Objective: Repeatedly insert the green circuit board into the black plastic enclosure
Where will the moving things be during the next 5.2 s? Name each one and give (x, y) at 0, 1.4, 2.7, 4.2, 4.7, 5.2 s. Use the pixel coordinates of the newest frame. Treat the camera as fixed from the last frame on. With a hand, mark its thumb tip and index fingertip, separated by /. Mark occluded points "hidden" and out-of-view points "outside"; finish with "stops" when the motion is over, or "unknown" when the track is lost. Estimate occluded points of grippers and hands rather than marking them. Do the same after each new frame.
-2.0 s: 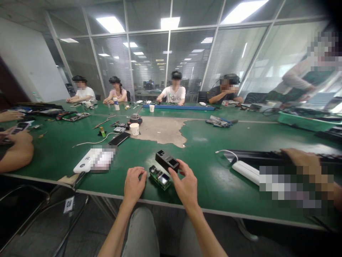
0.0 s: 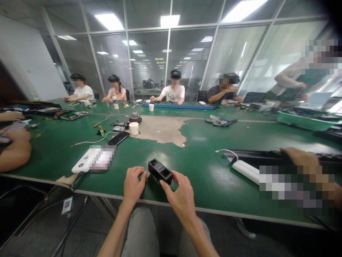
black plastic enclosure: (160, 172) (159, 170) (166, 168) (157, 177) (155, 174) (164, 161)
left hand: (145, 172)/(146, 174) (145, 172)/(146, 175) (148, 173)/(148, 174) (141, 178)/(144, 162) (153, 190)/(144, 161) (156, 189)/(144, 161)
right hand: (164, 180)/(169, 172) (162, 178)/(167, 170) (170, 175)/(174, 167) (158, 185)/(166, 173) (154, 181)/(160, 173) (167, 168)/(172, 161)

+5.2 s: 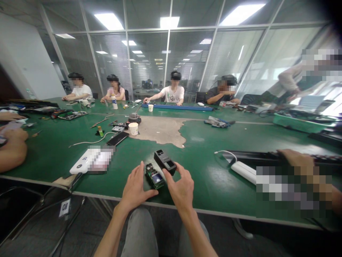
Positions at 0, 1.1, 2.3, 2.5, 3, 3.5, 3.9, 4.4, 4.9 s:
black plastic enclosure: (165, 162) (172, 172) (155, 176) (154, 175) (165, 160) (173, 171) (173, 172) (158, 168) (154, 172)
left hand: (156, 191)/(144, 162) (156, 190)/(145, 161) (145, 188)/(141, 161) (147, 188)/(142, 161) (156, 191)/(143, 162) (157, 190)/(147, 165) (158, 190)/(147, 166) (156, 190)/(145, 166) (143, 185)/(141, 162)
right hand: (168, 170)/(173, 163) (174, 177)/(179, 171) (156, 185)/(161, 177) (154, 185)/(161, 175) (167, 170)/(173, 162) (174, 176)/(179, 170) (174, 178)/(180, 171) (161, 177)/(167, 170) (156, 181)/(161, 172)

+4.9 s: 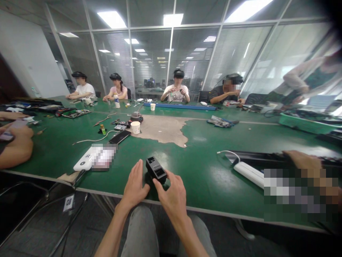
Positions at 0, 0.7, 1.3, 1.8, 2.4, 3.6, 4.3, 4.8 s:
black plastic enclosure: (156, 171) (157, 175) (173, 162) (173, 167) (175, 169) (159, 177) (158, 173) (173, 164)
left hand: (145, 183)/(143, 161) (145, 179)/(146, 162) (147, 177)/(146, 163) (147, 177)/(147, 164) (147, 178)/(148, 165) (148, 179)/(145, 161) (147, 180)/(144, 160) (145, 175)/(146, 167)
right hand: (158, 179)/(163, 170) (158, 183)/(162, 174) (176, 170)/(180, 162) (175, 173)/(182, 165) (177, 174)/(179, 168) (161, 186)/(163, 177) (161, 182)/(165, 174) (178, 173)/(181, 164)

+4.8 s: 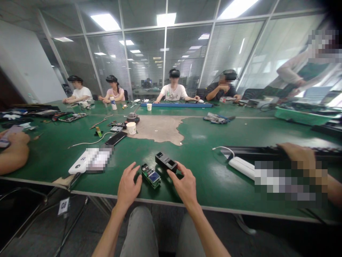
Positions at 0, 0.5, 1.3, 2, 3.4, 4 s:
black plastic enclosure: (166, 163) (166, 166) (165, 164) (149, 170) (162, 152) (164, 164)
left hand: (139, 175)/(140, 166) (137, 173)/(140, 172) (139, 174)/(141, 175) (139, 174)/(140, 170) stops
right hand: (171, 171)/(175, 162) (169, 172)/(174, 164) (170, 173)/(174, 166) (154, 178)/(158, 168) (167, 161)/(172, 151) (168, 169)/(173, 159)

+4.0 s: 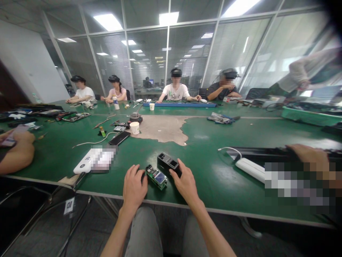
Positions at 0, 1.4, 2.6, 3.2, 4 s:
black plastic enclosure: (169, 164) (156, 169) (155, 172) (169, 150) (169, 163)
right hand: (173, 169)/(178, 159) (162, 178)/(166, 167) (161, 181)/(164, 170) (175, 161)/(179, 150) (175, 171)/(180, 159)

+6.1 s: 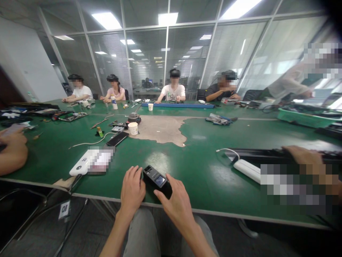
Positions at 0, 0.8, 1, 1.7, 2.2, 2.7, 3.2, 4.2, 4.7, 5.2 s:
black plastic enclosure: (157, 180) (166, 155) (169, 158) (168, 167) (169, 168) (159, 164) (155, 174) (155, 171) (168, 160) (167, 166)
right hand: (159, 191)/(166, 175) (171, 167)/(175, 156) (174, 167)/(178, 158) (172, 175)/(181, 161) (173, 175)/(176, 166) (168, 174)/(171, 163) (161, 183)/(166, 171) (161, 180)/(164, 169) (173, 168)/(178, 158) (171, 171)/(173, 163)

